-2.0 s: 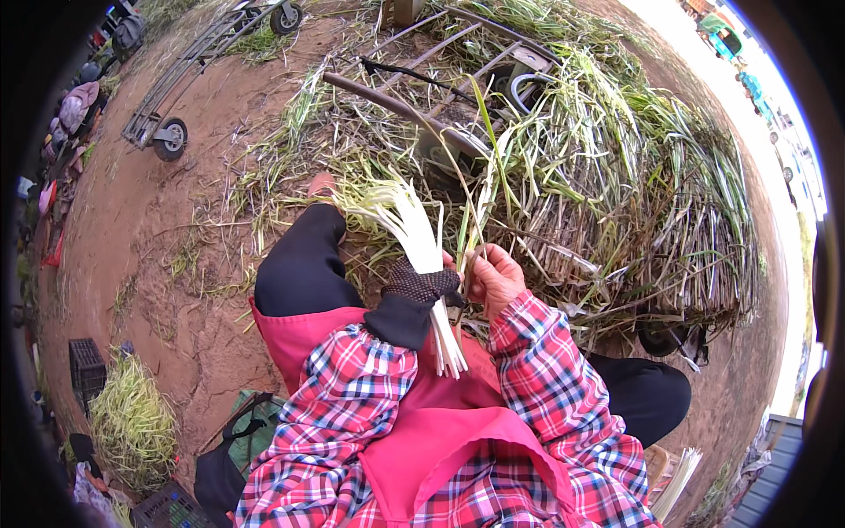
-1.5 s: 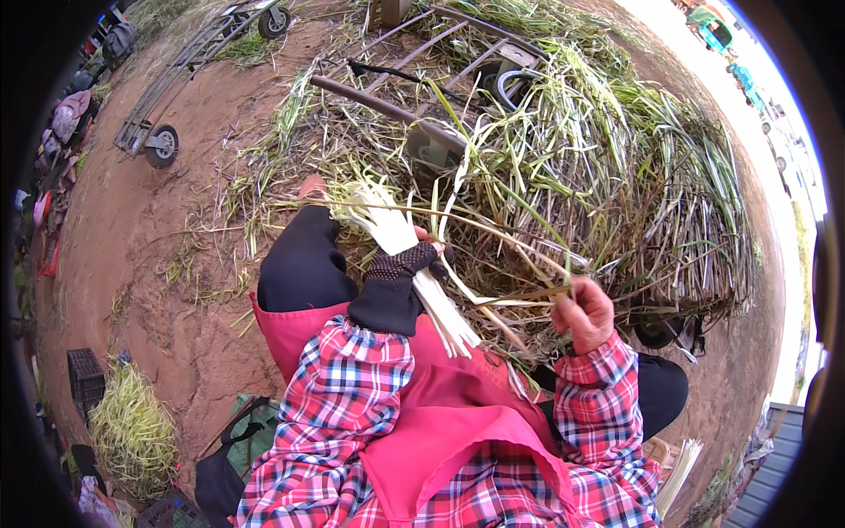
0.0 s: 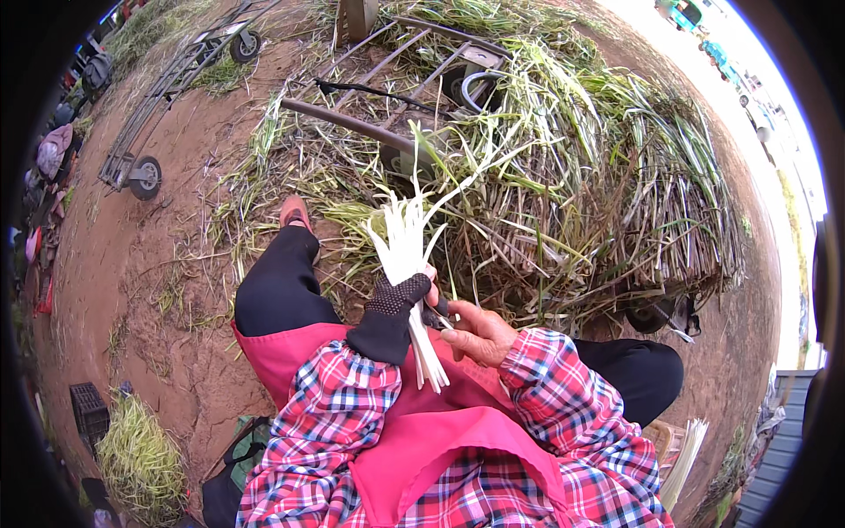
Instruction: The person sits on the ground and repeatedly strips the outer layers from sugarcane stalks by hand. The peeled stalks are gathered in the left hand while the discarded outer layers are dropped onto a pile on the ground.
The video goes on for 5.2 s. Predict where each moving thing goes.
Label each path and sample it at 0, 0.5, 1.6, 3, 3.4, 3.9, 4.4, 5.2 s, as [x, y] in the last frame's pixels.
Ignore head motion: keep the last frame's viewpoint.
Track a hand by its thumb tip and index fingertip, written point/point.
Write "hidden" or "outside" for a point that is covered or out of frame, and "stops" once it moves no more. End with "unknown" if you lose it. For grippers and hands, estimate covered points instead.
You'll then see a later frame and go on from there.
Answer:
bundle of peeled white stalks: [409, 284] [349, 283] [329, 255] [364, 222] [384, 234] [402, 232] [358, 239] [405, 250]
leafy stalk: [430, 284] [380, 301] hidden hidden hidden hidden hidden hidden
leafy stalk: hidden hidden hidden [425, 234] [429, 242] [441, 240] [417, 245] [439, 247]
left hand: [426, 276]/[431, 275] [342, 255]/[364, 246] [351, 236]/[344, 228] [407, 224]/[399, 222] [421, 238]/[420, 240] [446, 256]/[444, 250] [374, 219]/[369, 209] [427, 252]/[429, 247]
right hand: [453, 325]/[447, 312] [524, 254]/[527, 245] [465, 250]/[473, 251] [538, 263]/[542, 250] [477, 288]/[473, 298] [472, 267]/[458, 281] [504, 324]/[498, 327] [482, 293]/[477, 283]

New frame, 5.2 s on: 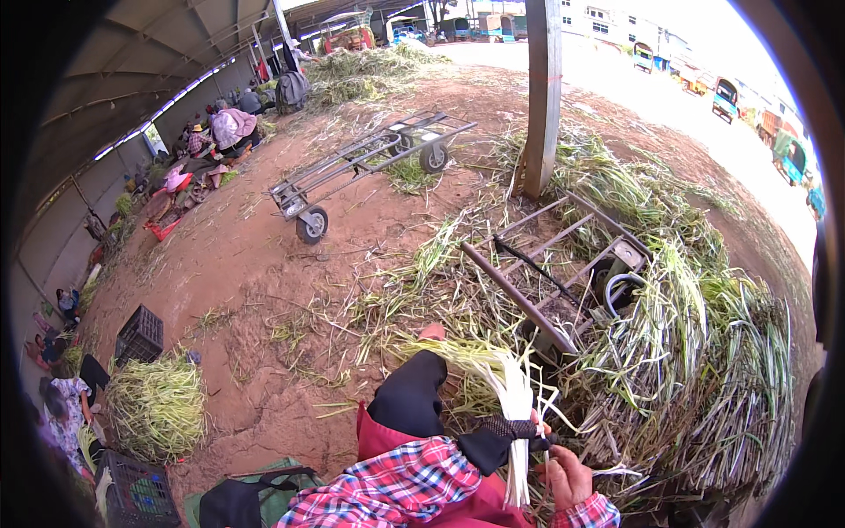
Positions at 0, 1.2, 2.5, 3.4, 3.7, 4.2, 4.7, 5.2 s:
bundle of peeled white stalks: [518, 416] [519, 409] [464, 398] [446, 392] [450, 390] [455, 391] [461, 392] [458, 396]
bunch of unpeeled leafy stalks: [654, 337] [654, 337] [654, 337] [622, 326] [631, 316] [676, 314] [636, 329] [628, 348]
left hand: [532, 424]/[535, 420] [530, 402]/[535, 398] [469, 363]/[475, 353] [433, 346]/[441, 339] [443, 348]/[449, 340] [446, 348]/[451, 344] [454, 349]/[457, 345] [463, 365]/[462, 353]
right hand: [558, 467]/[557, 459] [545, 472]/[544, 472] [601, 420]/[636, 387] [583, 418]/[583, 401] [580, 378]/[607, 344] [659, 357]/[662, 338] [608, 395]/[606, 377] [591, 435]/[594, 424]

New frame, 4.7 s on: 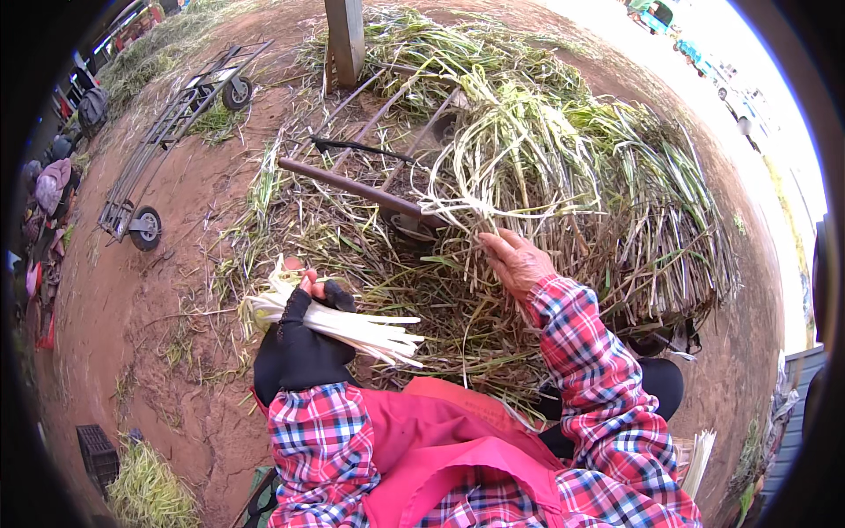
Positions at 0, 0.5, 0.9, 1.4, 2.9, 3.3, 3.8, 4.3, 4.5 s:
bundle of peeled white stalks: [337, 325] [336, 331] [336, 327] [366, 313] [396, 314] [344, 322] [407, 334] [349, 340] [322, 364]
bunch of unpeeled leafy stalks: [508, 172] [508, 194] stops
leafy stalk: hidden hidden [481, 164] [421, 293] [450, 310] [394, 310] [416, 306] [382, 348] [354, 381]
left hand: [302, 283]/[305, 275] [321, 295]/[315, 281] [322, 286]/[331, 283] [396, 305]/[380, 297] [438, 324]/[421, 309] [378, 316]/[369, 307] [427, 328]/[429, 321] [361, 319]/[364, 313] [339, 348]/[341, 341]
right hand: [505, 253]/[494, 235] [507, 303]/[504, 290] [507, 214]/[510, 210] [470, 401]/[473, 391] [450, 299]/[453, 303] [656, 223]/[650, 229] [434, 298]/[436, 279] [539, 296]/[542, 298] [597, 249]/[597, 253]

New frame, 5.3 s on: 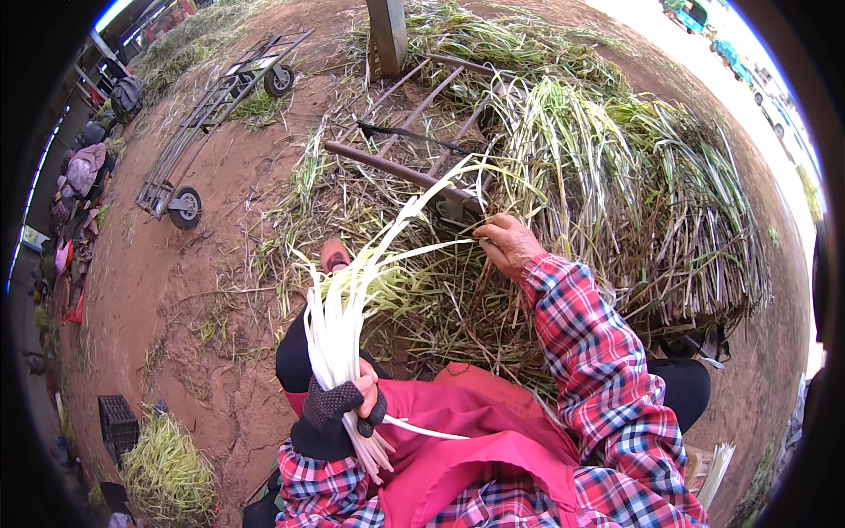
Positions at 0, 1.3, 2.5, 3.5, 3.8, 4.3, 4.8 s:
bundle of peeled white stalks: [341, 376] [344, 317] [426, 284] [353, 282] [430, 289] [402, 297] [416, 297]
leafy stalk: hidden [500, 222] [469, 293] [418, 278] [470, 292] [420, 281] [449, 296]
left hand: [363, 383]/[368, 376] [312, 265]/[326, 265] [460, 283]/[446, 278] [370, 254]/[352, 251] [464, 296]/[450, 281] [440, 301]/[440, 292] [421, 269]/[428, 273]
right hand: [487, 242]/[482, 235] [491, 284]/[497, 280] [489, 326]/[488, 301] [659, 322]/[659, 315] [486, 286]/[487, 286] [599, 208]/[597, 221] [451, 308]/[444, 278]

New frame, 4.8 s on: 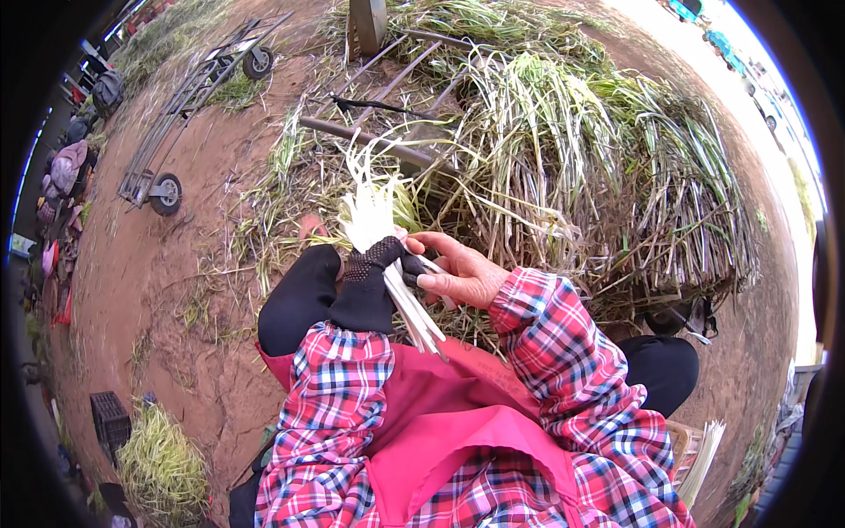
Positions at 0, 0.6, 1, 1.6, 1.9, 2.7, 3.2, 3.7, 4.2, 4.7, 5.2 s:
bundle of peeled white stalks: [387, 261] [339, 274] [364, 275] [368, 279] [396, 284] [433, 256] [319, 236] [322, 275] [324, 277] [332, 266] [347, 265]
leafy stalk: [420, 260] [393, 247] [403, 259] [425, 263] [441, 261] hidden hidden hidden hidden hidden hidden
leafy stalk: hidden hidden hidden hidden hidden hidden hidden hidden [542, 227] [601, 229] [548, 236]
left hand: [391, 233]/[399, 237] [329, 229]/[336, 236] [371, 236]/[380, 242] [358, 233]/[377, 233] [391, 244]/[408, 228] [410, 224]/[420, 213] [325, 221]/[318, 204] [273, 232]/[289, 215] [276, 230]/[294, 208] [306, 225]/[305, 220] [343, 226]/[337, 225]
right hand: [421, 270]/[415, 242] [648, 270]/[653, 263] [437, 299]/[440, 297] [565, 277]/[555, 263] [488, 313]/[476, 323] [525, 325]/[530, 236] [516, 260]/[511, 251] [433, 244]/[438, 212] [546, 256]/[545, 230] [623, 247]/[608, 225] [548, 255]/[535, 250]

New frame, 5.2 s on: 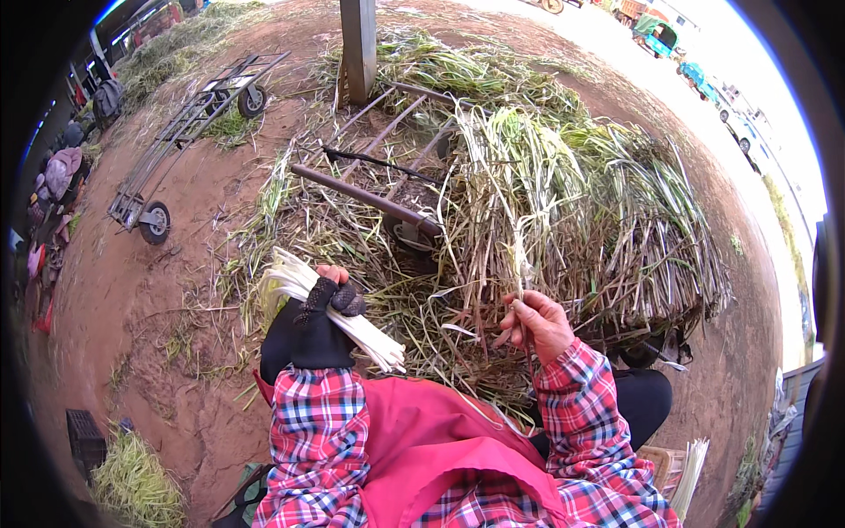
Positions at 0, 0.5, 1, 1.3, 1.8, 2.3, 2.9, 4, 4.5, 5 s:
bundle of peeled white stalks: [337, 310] [394, 292] [406, 303] [399, 304] [349, 298] [379, 312] [371, 309] [358, 305] [328, 309] [323, 314]
leafy stalk: [520, 284] [445, 311] [446, 299] [445, 308] [429, 281] [411, 297] [513, 202] [417, 289] [369, 295] [372, 307]
left hand: [334, 274]/[329, 273] [433, 300]/[416, 290] [443, 313]/[431, 302] [429, 301]/[415, 292] [362, 270]/[347, 264] [391, 283]/[383, 277] [388, 280]/[382, 275] [366, 275]/[363, 272] [339, 276]/[340, 273] [325, 278]/[328, 276]
right hand: [520, 301]/[508, 297] [455, 353]/[447, 347] [450, 298]/[445, 299] [499, 326]/[501, 329] [626, 309]/[628, 321] [451, 348]/[456, 347] [520, 284]/[516, 296] [656, 307]/[651, 314] [624, 346]/[634, 326] [467, 350]/[458, 362]

